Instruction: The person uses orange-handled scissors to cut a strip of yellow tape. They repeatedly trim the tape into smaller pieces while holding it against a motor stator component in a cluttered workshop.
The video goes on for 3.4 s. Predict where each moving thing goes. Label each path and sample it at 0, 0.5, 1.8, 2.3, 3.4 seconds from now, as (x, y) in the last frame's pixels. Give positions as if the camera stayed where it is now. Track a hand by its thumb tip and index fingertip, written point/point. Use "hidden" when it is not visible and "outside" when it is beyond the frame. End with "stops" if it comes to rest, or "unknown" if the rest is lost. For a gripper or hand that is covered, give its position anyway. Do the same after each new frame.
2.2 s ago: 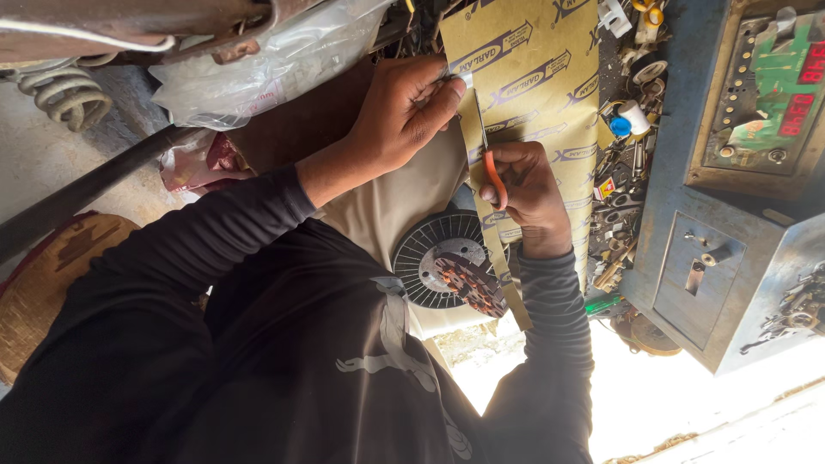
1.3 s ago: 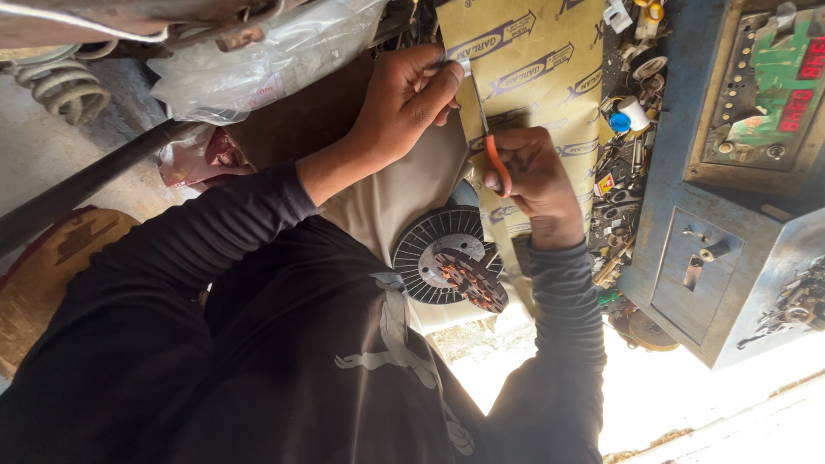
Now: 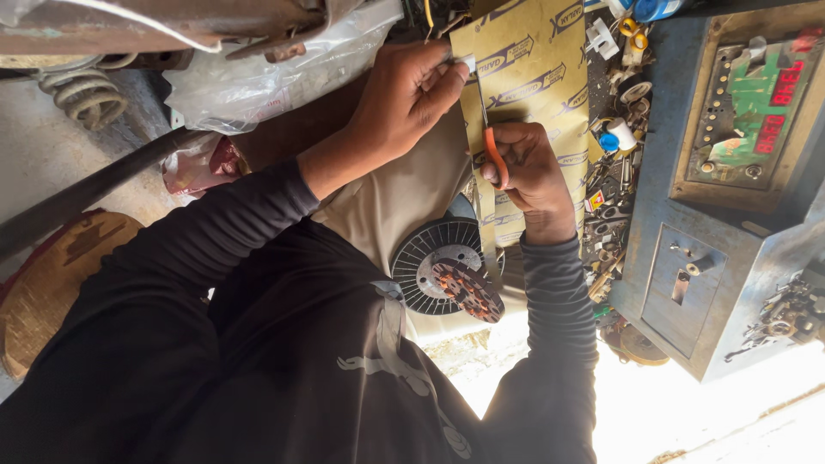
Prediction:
orange-handled scissors: (490, 138) (487, 138) (504, 119) (499, 121) (476, 115)
rolled yellow printed sheet: (532, 84) (529, 81) (549, 77) (543, 73) (515, 67)
long yellow tape strip: (485, 193) (485, 197) (494, 191) (489, 182) (469, 167)
small white insulation piece: (468, 63) (466, 65) (485, 62) (475, 41) hidden
left hand: (465, 69)/(451, 87) (463, 70)/(447, 91) (483, 65)/(484, 85) (473, 44)/(460, 63) (445, 49)/(457, 65)
right hand: (484, 172)/(476, 147) (482, 175)/(476, 147) (494, 159)/(489, 134) (489, 158)/(483, 136) (468, 149)/(465, 133)

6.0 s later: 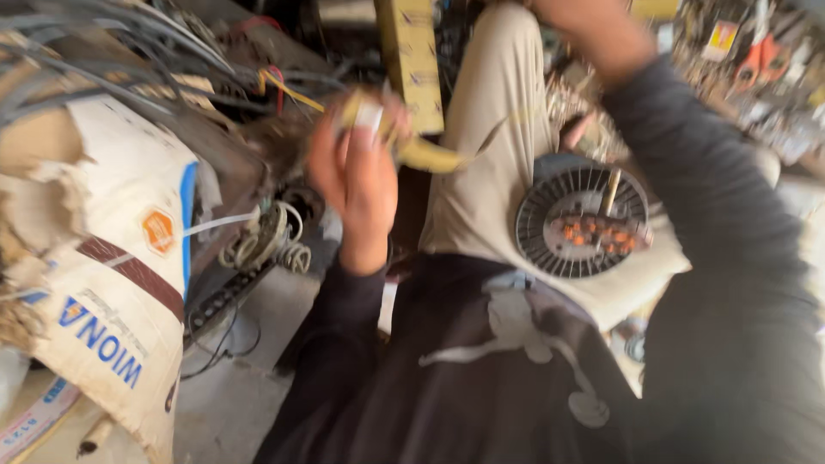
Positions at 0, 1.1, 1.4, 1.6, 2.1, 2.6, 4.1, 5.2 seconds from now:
long yellow tape strip: (425, 155) (547, 169) (641, 206) (643, 228) (682, 289) (630, 249) (634, 284) (643, 277)
small white insulation piece: (369, 119) (366, 51) (530, 223) (557, 249) (563, 249) (559, 242) (560, 238) (555, 235)
left hand: (364, 128)/(377, 110) (370, 59)/(373, 56) (528, 224)/(529, 224) (556, 250)/(555, 251) (558, 254)/(552, 252) (555, 243)/(546, 232) (554, 232)/(556, 230) (554, 233)/(552, 218)
right hand: (531, 36)/outside (619, 254)/(622, 251) (620, 250)/(622, 245) (611, 247)/(615, 243) (591, 257)/(603, 258) (559, 279)/(571, 275) (563, 248)/(580, 232) (560, 250)/(581, 235)

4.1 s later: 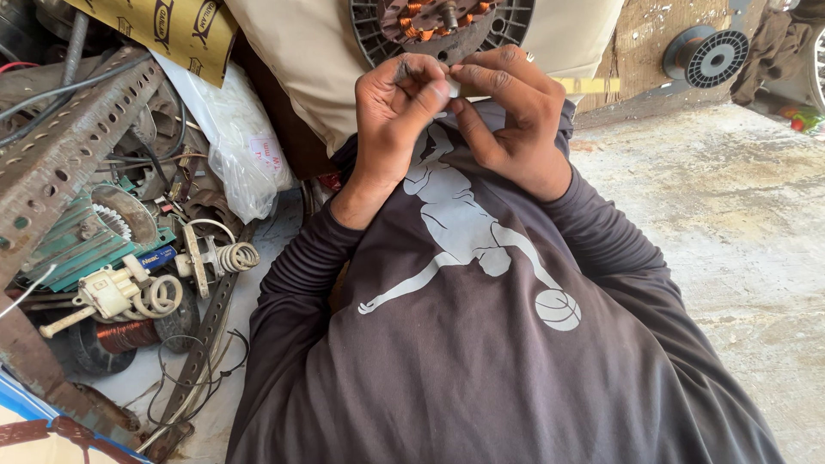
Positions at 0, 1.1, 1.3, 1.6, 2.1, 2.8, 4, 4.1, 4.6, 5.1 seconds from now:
long yellow tape strip: (574, 86) (588, 64) (588, 64) (586, 63) (586, 64) (574, 54) (539, 69) (539, 64) (516, 90) (497, 107)
small white insulation piece: (452, 88) (447, 86) (449, 87) (449, 88) (451, 90) (454, 99) (512, 66) (511, 61) (480, 94) (467, 111)
left hand: (441, 84)/(441, 80) (443, 84)/(431, 65) (445, 84)/(433, 67) (444, 86)/(430, 67) (446, 90)/(432, 70) (452, 96)/(437, 68) unknown
right hand: (459, 100)/(458, 71) (463, 101)/(467, 70) (463, 101)/(463, 72) (463, 100)/(463, 73) (465, 101)/(465, 77) (459, 105)/(463, 84) (512, 73)/(522, 55) (516, 71)/(526, 50) (489, 104)/(496, 81) (472, 120)/(477, 96)

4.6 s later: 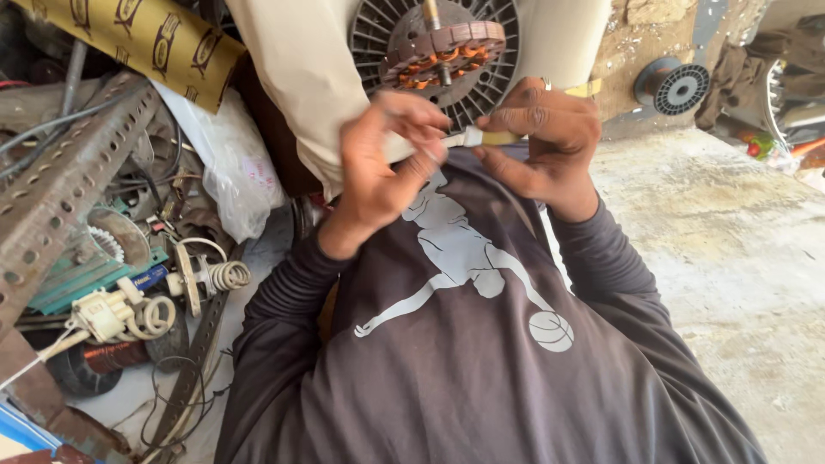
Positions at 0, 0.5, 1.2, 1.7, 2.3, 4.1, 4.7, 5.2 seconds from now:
long yellow tape strip: (505, 134) (492, 148) (491, 152) (487, 151) (483, 153) (513, 107) (502, 69) (484, 84)
small white insulation piece: (472, 137) (459, 151) (462, 154) (458, 153) (455, 157) (407, 163) (417, 134) (420, 131)
left hand: (435, 147)/(420, 125) (453, 155)/(431, 133) (459, 155)/(434, 136) (451, 156)/(429, 130) (454, 155)/(428, 127) (399, 162)/(370, 168) (410, 133)/(369, 150) (416, 130)/(375, 149)
right hand: (480, 146)/(486, 126) (464, 159)/(469, 139) (467, 160)/(469, 140) (468, 162)/(463, 138) (462, 167)/(461, 143) unknown

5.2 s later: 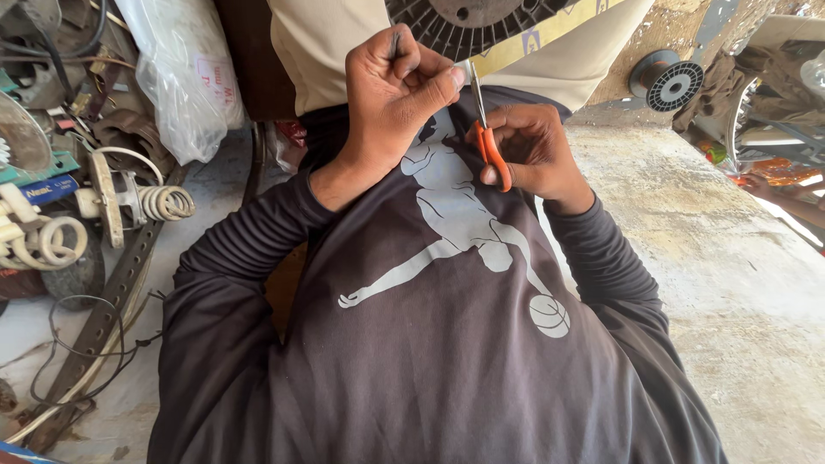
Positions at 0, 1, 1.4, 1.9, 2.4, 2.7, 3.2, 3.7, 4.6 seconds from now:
orange-handled scissors: (485, 135) (528, 86) (450, 52) (455, 51) (460, 64) (454, 79) (453, 86) (455, 85) (462, 86)
long yellow tape strip: (541, 35) (512, 20) (460, 39) (511, 58) (507, 58) (574, 22) (579, 21) (585, 23) (598, 18)
small white insulation piece: (463, 72) (423, 31) hidden hidden hidden hidden (453, 55) (455, 56) (463, 65)
left hand: (457, 70)/(405, 83) (425, 31)/(417, 19) (403, 24)/(401, 18) (446, 60)/(430, 32) (448, 52)/(441, 39) (453, 56)/(436, 38) (456, 62)/(432, 42) (457, 67)/(438, 45) (456, 65)/(446, 47)
right hand: (482, 180)/(475, 141) (505, 107)/(520, 66) (482, 66)/(477, 27) (480, 57)/(485, 28) (470, 63)/(484, 41) (446, 69)/(477, 49) (448, 75)/(474, 58) (447, 82)/(471, 57) (456, 87)/(477, 54)

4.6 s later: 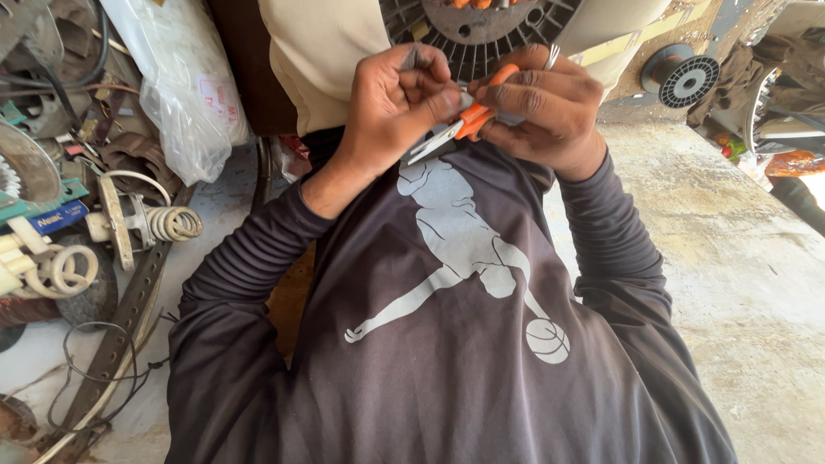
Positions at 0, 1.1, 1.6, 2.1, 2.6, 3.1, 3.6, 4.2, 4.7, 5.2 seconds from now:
orange-handled scissors: (465, 122) (486, 141) (483, 138) (480, 130) (476, 70) (475, 57) (503, 64) (477, 74) (465, 83) (472, 95)
long yellow tape strip: (606, 50) (547, 41) (529, 40) (513, 43) (467, 44) hidden hidden hidden (607, 23) (601, 44)
small white insulation piece: (465, 99) (460, 76) (457, 75) (454, 72) hidden hidden hidden hidden hidden hidden
left hand: (458, 100)/(447, 81) (452, 78)/(428, 64) (451, 74)/(425, 71) (450, 76)/(426, 68) (414, 58)/(412, 54) (413, 38)/(405, 36) (427, 58)/(416, 48) (463, 55)/(455, 38) (467, 65)/(462, 55) (468, 78)/(452, 60)
right hand: (459, 122)/(480, 92) (488, 181)/(475, 154) (480, 179)/(472, 154) (479, 172)/(472, 151) (498, 85)/(501, 58) (501, 71)/(502, 54) (516, 72)/(531, 45) (492, 69)/(497, 43) (487, 83)/(482, 54) (471, 95)/(483, 67)

